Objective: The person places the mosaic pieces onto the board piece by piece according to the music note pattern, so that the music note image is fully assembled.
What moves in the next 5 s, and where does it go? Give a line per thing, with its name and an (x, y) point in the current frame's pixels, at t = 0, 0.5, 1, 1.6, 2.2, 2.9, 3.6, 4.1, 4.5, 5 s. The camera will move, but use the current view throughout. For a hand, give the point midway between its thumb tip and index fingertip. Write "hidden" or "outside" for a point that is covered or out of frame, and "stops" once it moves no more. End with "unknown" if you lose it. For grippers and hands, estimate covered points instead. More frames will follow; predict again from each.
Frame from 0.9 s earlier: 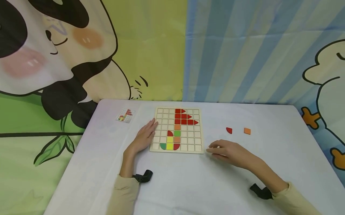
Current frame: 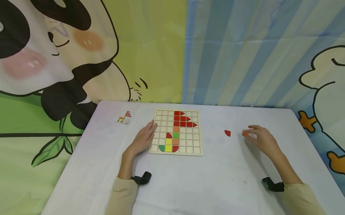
orange square mosaic piece: (245, 134) (245, 133) (241, 129) (201, 135) (161, 141) stops
red quarter-circle mosaic piece: (227, 133) (227, 133) (227, 133) (227, 133) (227, 133) (227, 133) (228, 133) (228, 133) (224, 132) (166, 134)
right hand: (244, 136) (245, 139) (239, 133) (174, 139) (159, 144) (165, 145) (219, 139) (226, 135) (222, 134) (166, 137)

